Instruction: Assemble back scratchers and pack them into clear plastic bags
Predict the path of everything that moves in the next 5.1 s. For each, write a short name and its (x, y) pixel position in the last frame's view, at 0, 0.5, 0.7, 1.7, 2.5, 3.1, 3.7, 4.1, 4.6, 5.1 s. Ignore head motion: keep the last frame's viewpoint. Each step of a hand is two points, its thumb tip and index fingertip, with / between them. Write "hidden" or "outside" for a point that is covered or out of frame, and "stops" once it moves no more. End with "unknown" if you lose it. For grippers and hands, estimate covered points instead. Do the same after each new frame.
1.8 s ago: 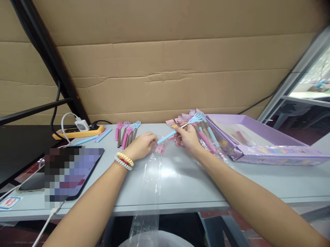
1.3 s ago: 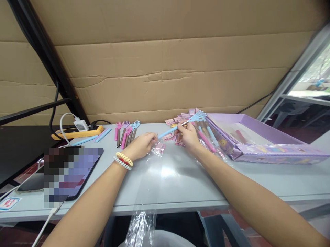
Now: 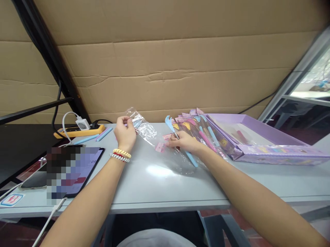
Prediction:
blue back scratcher: (180, 141) (181, 137) (180, 138) (177, 141) (172, 138) (172, 139) (173, 138) stops
clear plastic bag: (155, 139) (166, 137) (169, 140) (157, 131) (143, 119) (144, 118) (142, 122) stops
left hand: (130, 120)/(130, 120) (158, 134)/(152, 132) (163, 142)/(153, 140) (157, 138)/(151, 128) (151, 131)/(146, 122) (152, 132)/(147, 122) (155, 133)/(150, 121) (156, 133)/(152, 121) (159, 138)/(157, 123) (160, 137)/(157, 123)
right hand: (165, 145)/(178, 142) (168, 138)/(180, 136) (166, 142)/(178, 139) (166, 145)/(175, 141) (169, 136)/(169, 143) (166, 138)/(165, 141) stops

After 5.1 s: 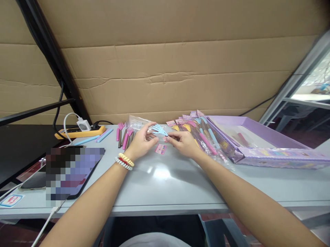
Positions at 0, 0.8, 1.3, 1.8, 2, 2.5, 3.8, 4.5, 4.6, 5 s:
blue back scratcher: (173, 139) (173, 140) (179, 135) (180, 135) (180, 136) (179, 138) (174, 142) (176, 143) (176, 143) (178, 145)
clear plastic bag: (142, 126) (138, 127) (141, 126) (156, 128) (157, 128) (163, 129) (158, 129) (155, 125) stops
left hand: (160, 139)/(157, 124) (151, 130)/(150, 125) (156, 130)/(153, 123) (162, 139)/(158, 127) (162, 139)/(155, 127) (165, 141)/(162, 133) (153, 129)/(153, 129) (156, 131)/(155, 132) (157, 131)/(156, 132) (159, 132)/(157, 130)
right hand: (166, 138)/(165, 141) (166, 139)/(166, 142) (172, 129)/(174, 135) (169, 137)/(180, 136) (169, 138)/(178, 137) (167, 143)/(177, 139) (165, 138)/(173, 148) (167, 138)/(167, 126) (167, 138)/(166, 128) (167, 137)/(165, 136)

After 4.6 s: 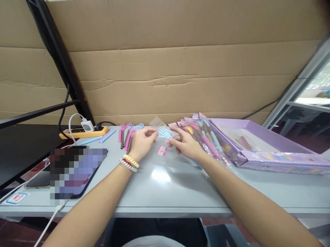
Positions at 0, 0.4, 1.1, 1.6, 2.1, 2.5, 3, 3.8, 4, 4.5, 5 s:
blue back scratcher: (178, 145) (180, 147) (181, 147) (180, 144) (177, 145) (174, 144) (172, 141) (161, 137) (163, 134) (162, 135) (159, 133)
clear plastic bag: (158, 127) (157, 126) (157, 124) (156, 125) (156, 125) (150, 126) (148, 126) (145, 128) (146, 125) (145, 128) (141, 127)
left hand: (159, 133)/(158, 133) (161, 133)/(160, 132) (160, 135)/(161, 133) (161, 136)/(161, 130) (155, 125)/(160, 140) (164, 131)/(167, 132) (167, 135)/(167, 136) (173, 144)/(172, 148) (171, 143)/(170, 143) (160, 128)/(158, 131) (155, 124)/(155, 128)
right hand: (169, 139)/(168, 129) (169, 139)/(167, 138) (169, 138)/(172, 140) (170, 136)/(175, 139) (168, 139)/(173, 141) (166, 142)/(168, 142) (166, 141)/(167, 138) (167, 148)/(164, 142) (169, 144)/(167, 142) (170, 146)/(169, 138) (169, 147)/(167, 138)

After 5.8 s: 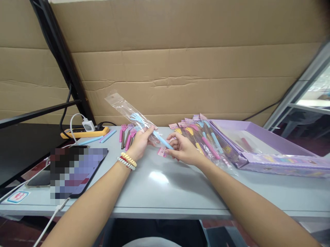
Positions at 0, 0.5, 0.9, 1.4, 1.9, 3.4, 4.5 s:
blue back scratcher: (152, 131) (154, 134) (159, 130) (158, 133) (161, 130) (151, 122) (147, 120)
clear plastic bag: (137, 119) (147, 126) (158, 128) (157, 134) (160, 130) (146, 120) (141, 117)
left hand: (156, 125)/(157, 129) (159, 128)/(160, 133) (170, 139)/(168, 148) (169, 138)/(167, 150) (171, 141)/(168, 154) (167, 135)/(164, 142) (166, 136)/(162, 140)
right hand: (165, 152)/(168, 142) (166, 160)/(170, 151) (163, 157)/(174, 150) (167, 154)/(173, 153) (167, 151)/(169, 151) (166, 157)/(168, 150) (171, 145)/(169, 148)

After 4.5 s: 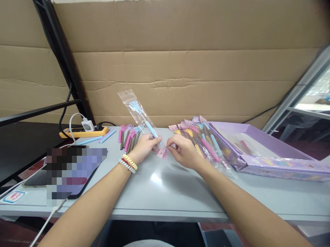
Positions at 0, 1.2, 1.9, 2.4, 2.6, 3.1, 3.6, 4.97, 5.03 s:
blue back scratcher: (146, 121) (168, 126) (170, 127) (171, 125) (175, 126) (175, 131) (176, 129) hidden hidden
clear plastic bag: (141, 118) (167, 119) (173, 116) (174, 114) (178, 119) (177, 126) (179, 122) hidden hidden
left hand: (165, 137)/(161, 141) (174, 152)/(172, 153) (167, 137)/(167, 153) (170, 141)/(166, 144) (169, 145)/(169, 145) (169, 146)/(169, 148) (171, 146)/(169, 148) unknown
right hand: (170, 147)/(168, 149) (166, 148)/(170, 142) (163, 148)/(169, 148) (165, 146)/(171, 148) (166, 143)/(171, 145) (165, 145)/(173, 154) (166, 143)/(174, 155) (170, 156)/(174, 155) (170, 151)/(173, 151)

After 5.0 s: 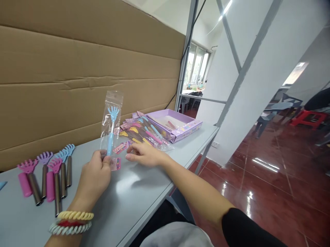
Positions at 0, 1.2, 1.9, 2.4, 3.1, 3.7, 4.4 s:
blue back scratcher: hidden (119, 141) (117, 140) (116, 140) (115, 140) (104, 139) (108, 143)
clear plastic bag: hidden (120, 133) (119, 133) (118, 133) (117, 131) (106, 129) (109, 136)
right hand: (124, 160)/(127, 157) (111, 162)/(127, 165) (112, 162)/(129, 167) (113, 158)/(127, 161) (114, 164)/(126, 163) (116, 170)/(113, 162) (125, 167)/(119, 166)

